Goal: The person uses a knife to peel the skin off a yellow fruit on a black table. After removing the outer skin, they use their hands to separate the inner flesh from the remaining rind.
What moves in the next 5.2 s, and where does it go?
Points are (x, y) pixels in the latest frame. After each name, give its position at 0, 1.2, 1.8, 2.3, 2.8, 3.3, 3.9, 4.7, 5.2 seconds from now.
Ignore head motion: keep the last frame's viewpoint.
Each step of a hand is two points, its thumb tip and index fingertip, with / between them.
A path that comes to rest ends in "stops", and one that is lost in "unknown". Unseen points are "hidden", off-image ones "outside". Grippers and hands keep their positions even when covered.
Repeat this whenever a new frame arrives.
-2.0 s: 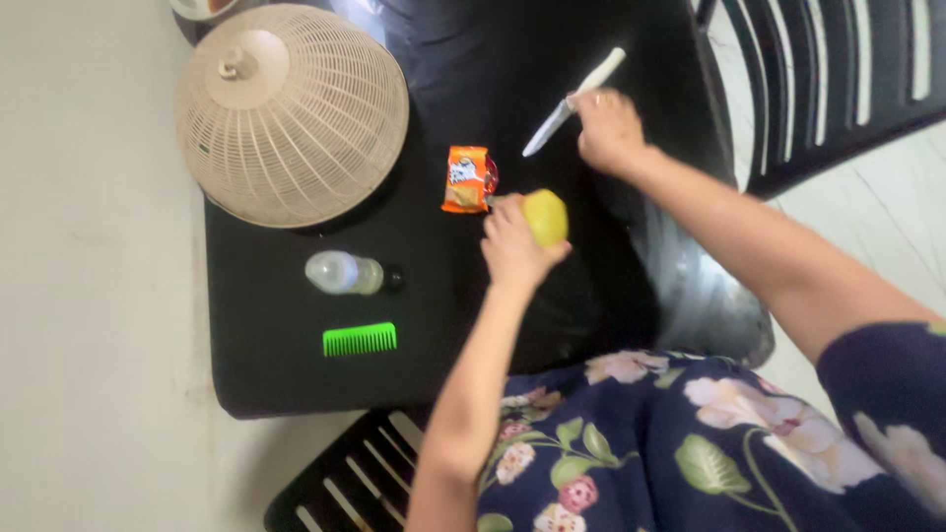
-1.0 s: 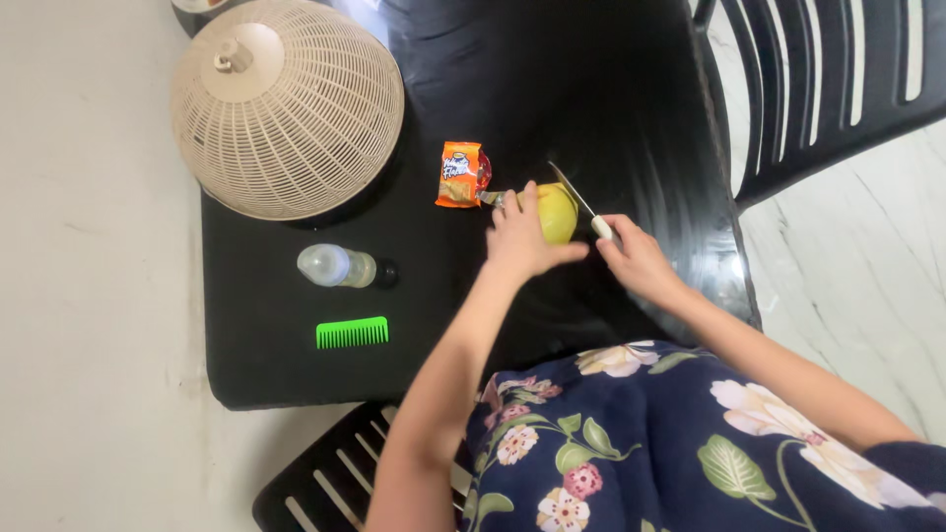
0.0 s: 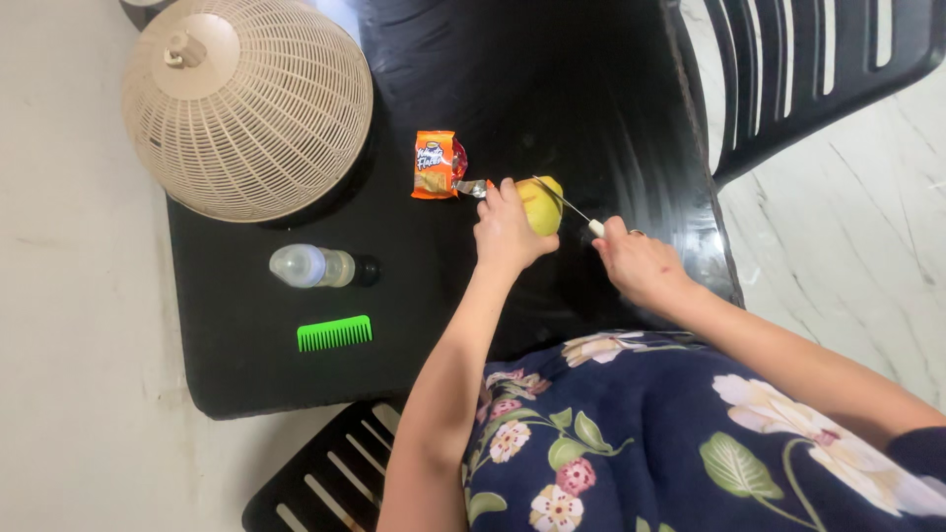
white-handled knife: (581, 214) (556, 189) (573, 228) (550, 222) (545, 225) (536, 215) (536, 231) (529, 226) (528, 230)
yellow pomelo: (537, 207) (541, 206) (532, 214) (528, 239) (515, 222) (518, 223) (520, 236) (511, 238) (506, 237)
left hand: (550, 241)/(507, 181) (548, 240)/(515, 176) (537, 242)/(507, 180) (535, 254)/(498, 196) (533, 260)/(490, 194) (531, 255)/(492, 194) (550, 268)/(494, 210) (524, 265)/(488, 206) (536, 264)/(484, 212)
right hand: (597, 243)/(617, 237) (570, 223)/(588, 217) (579, 250)/(597, 241) (564, 252)/(584, 245) (563, 253)/(581, 244) (553, 244)/(570, 236) (556, 257)/(567, 249) (549, 248)/(558, 240) (543, 253)/(553, 240)

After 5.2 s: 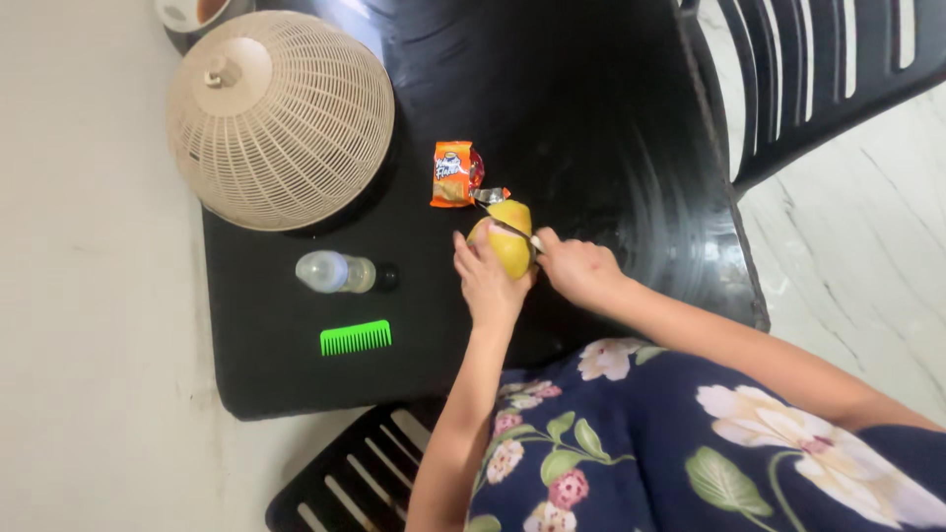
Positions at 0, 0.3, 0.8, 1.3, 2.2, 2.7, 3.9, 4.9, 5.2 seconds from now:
white-handled knife: (525, 236) (531, 246) (532, 230) (528, 240) (513, 239) (546, 233) (544, 245) (548, 229) (559, 226)
yellow pomelo: (503, 244) (497, 245) (509, 242) (503, 247) (493, 251) (518, 242) (506, 242) (527, 237) (532, 227)
left hand: (533, 270)/(480, 220) (520, 272)/(486, 224) (535, 267)/(493, 225) (532, 266)/(489, 224) (532, 276)/(484, 230) (547, 259)/(510, 222) (538, 266)/(489, 226) (555, 254)/(505, 218) (560, 252)/(505, 200)
right hand: (540, 259)/(549, 246) (548, 268)/(560, 258) (553, 253)/(549, 230) (547, 257)/(552, 245) (525, 252)/(526, 229) (562, 255)/(577, 246) (560, 270)/(577, 262) (557, 249)/(567, 239) (585, 257)/(589, 231)

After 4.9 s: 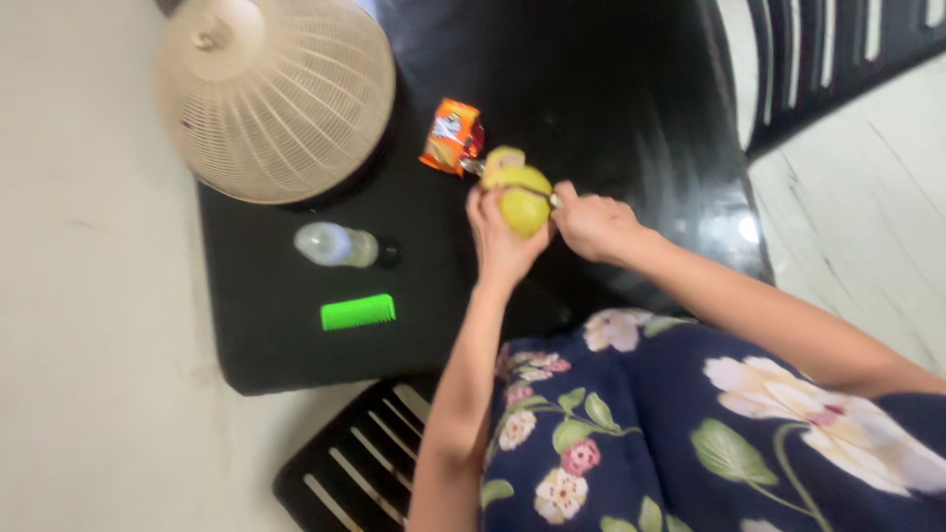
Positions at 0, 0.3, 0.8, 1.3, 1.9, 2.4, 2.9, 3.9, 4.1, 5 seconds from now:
white-handled knife: (544, 195) (555, 193) (564, 198) (552, 196) (534, 201) (544, 212) (550, 202) (544, 210) (553, 194) (545, 211)
yellow pomelo: (522, 202) (528, 193) (528, 197) (522, 200) (499, 203) (504, 213) (511, 208) (510, 213) (520, 205) (508, 215)
orange snack packet: (451, 136) (451, 136) (451, 136) (451, 136) (451, 136) (451, 136) (461, 132) (468, 131) (468, 127) (458, 121)
left hand: (551, 220)/(499, 183) (557, 219)/(500, 166) (552, 220)/(507, 174) (548, 224)/(504, 184) (533, 228)/(477, 189) (532, 237)/(486, 193) (539, 225)/(487, 183) (532, 236)/(495, 183) (548, 226)/(501, 178) (539, 244)/(504, 213)
right hand: (553, 216)/(564, 205) (582, 223)/(586, 197) (575, 214)/(588, 208) (561, 211)/(573, 206) (555, 224)/(569, 220) (555, 226)/(567, 215) (555, 218)/(561, 205) (547, 218)/(556, 220) (558, 208)/(561, 201) (560, 236)/(567, 226)

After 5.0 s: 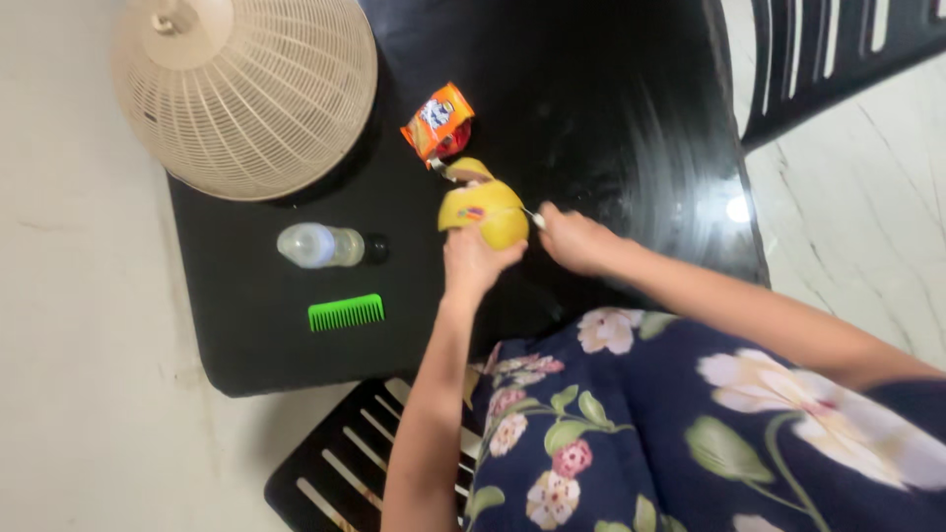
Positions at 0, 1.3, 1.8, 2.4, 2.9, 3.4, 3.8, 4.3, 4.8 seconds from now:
white-handled knife: (531, 214) (495, 214) (522, 196) (525, 215) (500, 226) (531, 206) (528, 201) (522, 224) (525, 201)
yellow pomelo: (492, 219) (460, 223) (490, 204) (480, 219) (459, 234) (497, 211) (494, 207) (490, 237) (491, 212)
left hand: (524, 249)/(488, 216) (501, 233)/(455, 216) (523, 227)/(478, 194) (513, 237)/(475, 208) (498, 246)/(461, 210) (530, 228)/(490, 197) (529, 229)/(491, 197) (527, 236)/(461, 217) (525, 226)/(507, 205)
right hand: (546, 240)/(554, 229) (515, 233)/(526, 222) (537, 218)/(549, 208) (533, 232)/(543, 219) (526, 251)/(537, 240) (547, 225)/(555, 216) (552, 222)/(557, 215) (534, 237)/(547, 230) (547, 222)/(537, 194)

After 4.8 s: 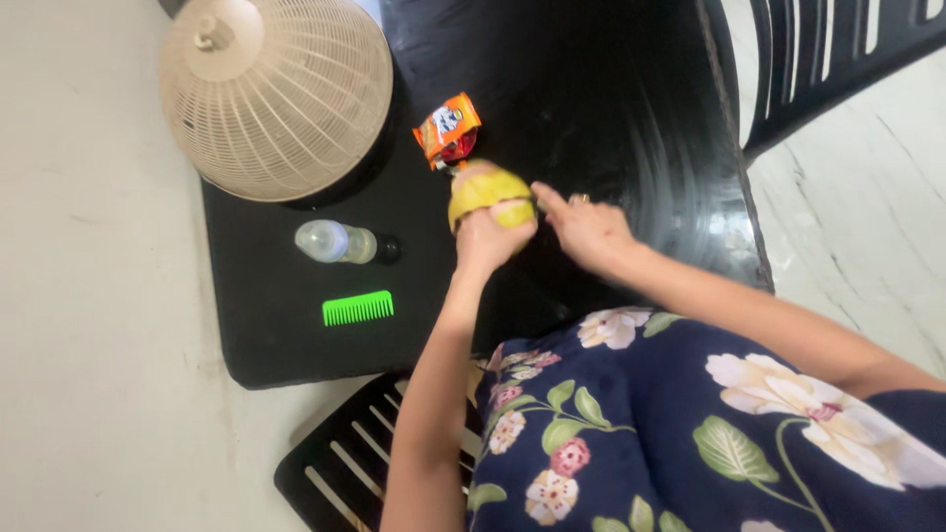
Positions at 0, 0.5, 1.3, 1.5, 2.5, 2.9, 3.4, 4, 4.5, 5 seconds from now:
white-handled knife: (531, 197) (547, 205) (527, 221) (518, 226) (540, 219) (523, 220) (544, 207) (561, 205) (558, 216) (555, 229)
yellow pomelo: (497, 207) (515, 204) (490, 231) (484, 228) (503, 216) (492, 222) (498, 212) (510, 207) (504, 215) (508, 226)
orange snack packet: (448, 129) (448, 129) (448, 129) (460, 120) (461, 113) (456, 122) (451, 124) (460, 119) stops
left hand: (531, 221)/(513, 200) (543, 235)/(497, 185) (517, 252)/(451, 216) (525, 257)/(477, 223) (534, 238)/(479, 189) (521, 256)/(472, 212) (536, 220)/(497, 209) (545, 218)/(533, 204) (536, 235)/(530, 212) (537, 240)/(500, 211)
right hand: (552, 217)/(543, 189) (554, 218)/(569, 215) (541, 239)/(552, 228) (532, 244)/(545, 235) (544, 228)/(556, 225) (544, 232)/(553, 226) (567, 225)/(579, 219) (580, 225)/(594, 217) (566, 236)/(580, 225) (558, 241)/(573, 238)

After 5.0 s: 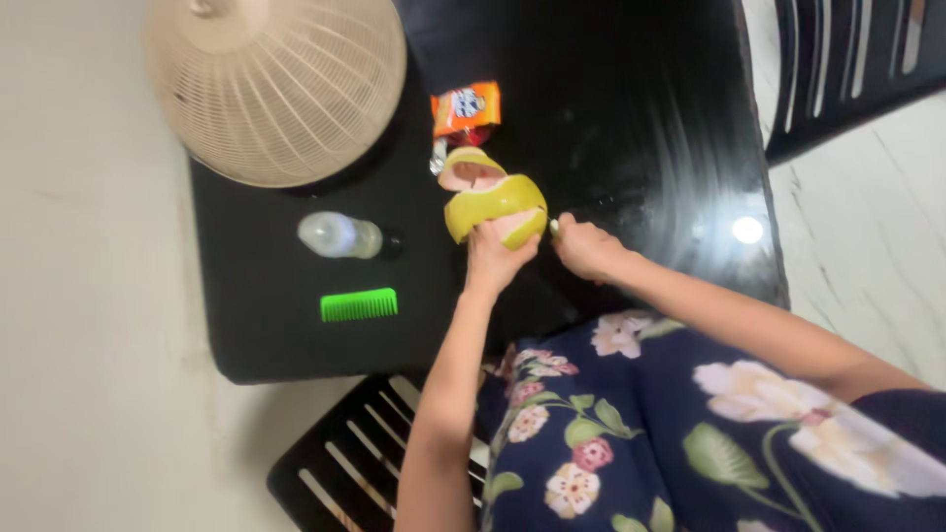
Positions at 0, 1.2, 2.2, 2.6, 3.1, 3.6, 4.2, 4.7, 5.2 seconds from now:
white-handled knife: (553, 225) (563, 242) (555, 235) (554, 234) (549, 242) (544, 250) (549, 213) (564, 230) (548, 216)
yellow pomelo: (507, 219) (513, 237) (501, 232) (510, 234) (510, 243) (505, 255) (512, 227) (517, 235) (524, 235)
orange snack packet: (466, 111) (466, 111) (466, 111) (466, 111) (466, 111) (466, 111) (463, 106) (465, 89) (465, 89)
left hand: (535, 234)/(500, 204) (542, 252)/(533, 221) (531, 246)/(501, 213) (538, 253)/(500, 212) (536, 262)/(492, 222) (533, 270)/(478, 239) (539, 242)/(493, 199) (548, 249)/(486, 207) (546, 261)/(513, 205)
right hand: (555, 237)/(570, 234) (564, 249)/(576, 245) (573, 259)/(586, 252) (564, 254)/(574, 248) (562, 265)/(574, 265) (555, 272)/(567, 269) (560, 236)/(579, 229) (586, 247)/(605, 239) (566, 240)/(581, 231)

